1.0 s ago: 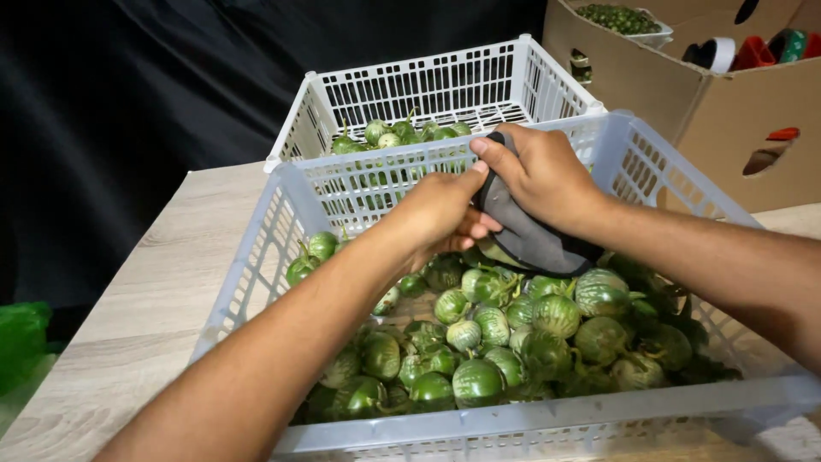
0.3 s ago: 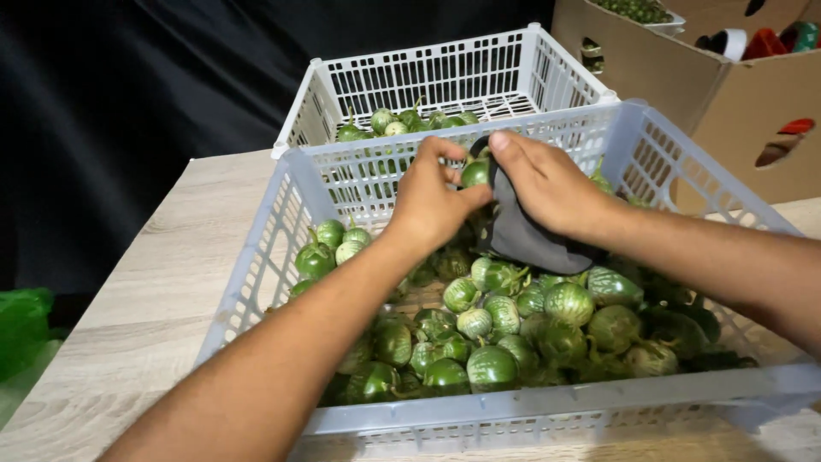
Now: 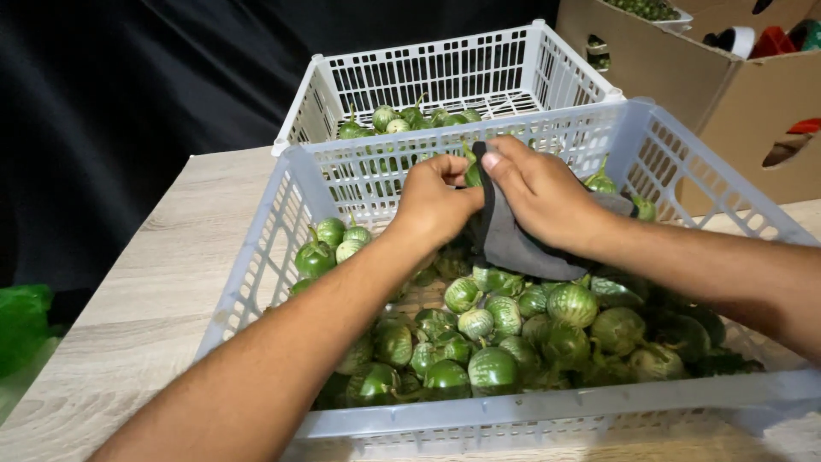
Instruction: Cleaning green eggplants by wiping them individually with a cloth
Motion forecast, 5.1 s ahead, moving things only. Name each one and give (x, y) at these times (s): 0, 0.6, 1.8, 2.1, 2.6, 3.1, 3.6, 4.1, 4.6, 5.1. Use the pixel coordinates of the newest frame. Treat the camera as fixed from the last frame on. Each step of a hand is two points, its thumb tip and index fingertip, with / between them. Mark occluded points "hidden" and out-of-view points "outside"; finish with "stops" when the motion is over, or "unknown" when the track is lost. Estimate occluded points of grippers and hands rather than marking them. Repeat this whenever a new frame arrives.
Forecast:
gray and green cloth: (526, 234) (535, 219) (543, 212) (546, 204) (535, 224) (539, 215) (539, 220) (542, 251) stops
round green eggplant: (473, 173) (499, 158) (514, 166) (509, 149) (498, 167) (484, 177) (485, 187) (397, 110) hidden hidden
left hand: (493, 191)/(474, 172) (494, 192)/(492, 130) (525, 196)/(511, 146) (516, 179)/(498, 117) (504, 202)/(492, 142) (508, 195)/(483, 188) (505, 211)/(479, 188) (405, 131)/(390, 99) (453, 127)/(418, 121) (448, 177)/(446, 187)
right hand: (492, 156)/(478, 157) (511, 140)/(492, 154) (515, 130)/(508, 140) (500, 120)/(499, 143) (508, 114)/(491, 155) (501, 117)/(483, 153) (499, 145)/(496, 145) (493, 212)/(488, 195) (497, 208)/(494, 200) (495, 198)/(500, 192)

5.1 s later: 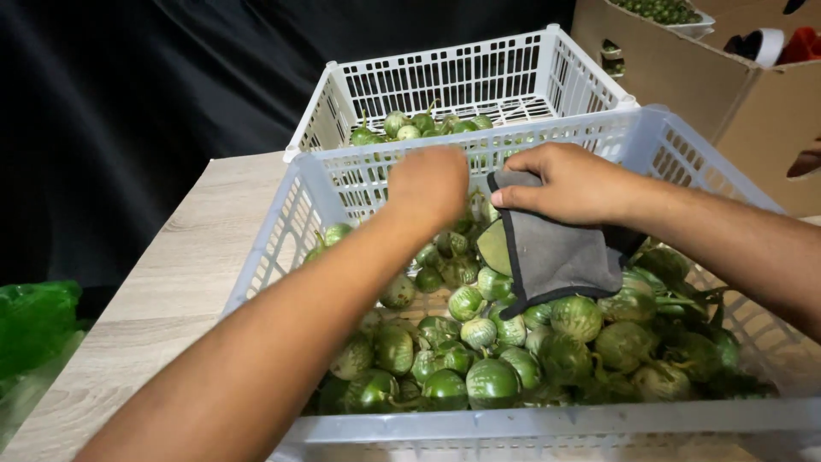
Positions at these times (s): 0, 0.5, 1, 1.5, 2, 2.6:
gray and green cloth: (549, 252) (552, 251) (548, 202) (541, 239) (540, 241) (549, 225)
round green eggplant: (459, 269) (470, 224) (484, 162) (500, 174) (499, 174) (517, 168)
left hand: (455, 180)/(452, 190) (478, 283)/(469, 264) (483, 189)/(476, 128) (520, 195)/(494, 158) (512, 187)/(488, 167) (507, 190)/(519, 137)
right hand: (499, 202)/(506, 196) (498, 195)/(505, 193) (532, 88)/(509, 127) (521, 131)/(503, 158) (517, 136)/(494, 157) (519, 108)/(503, 144)

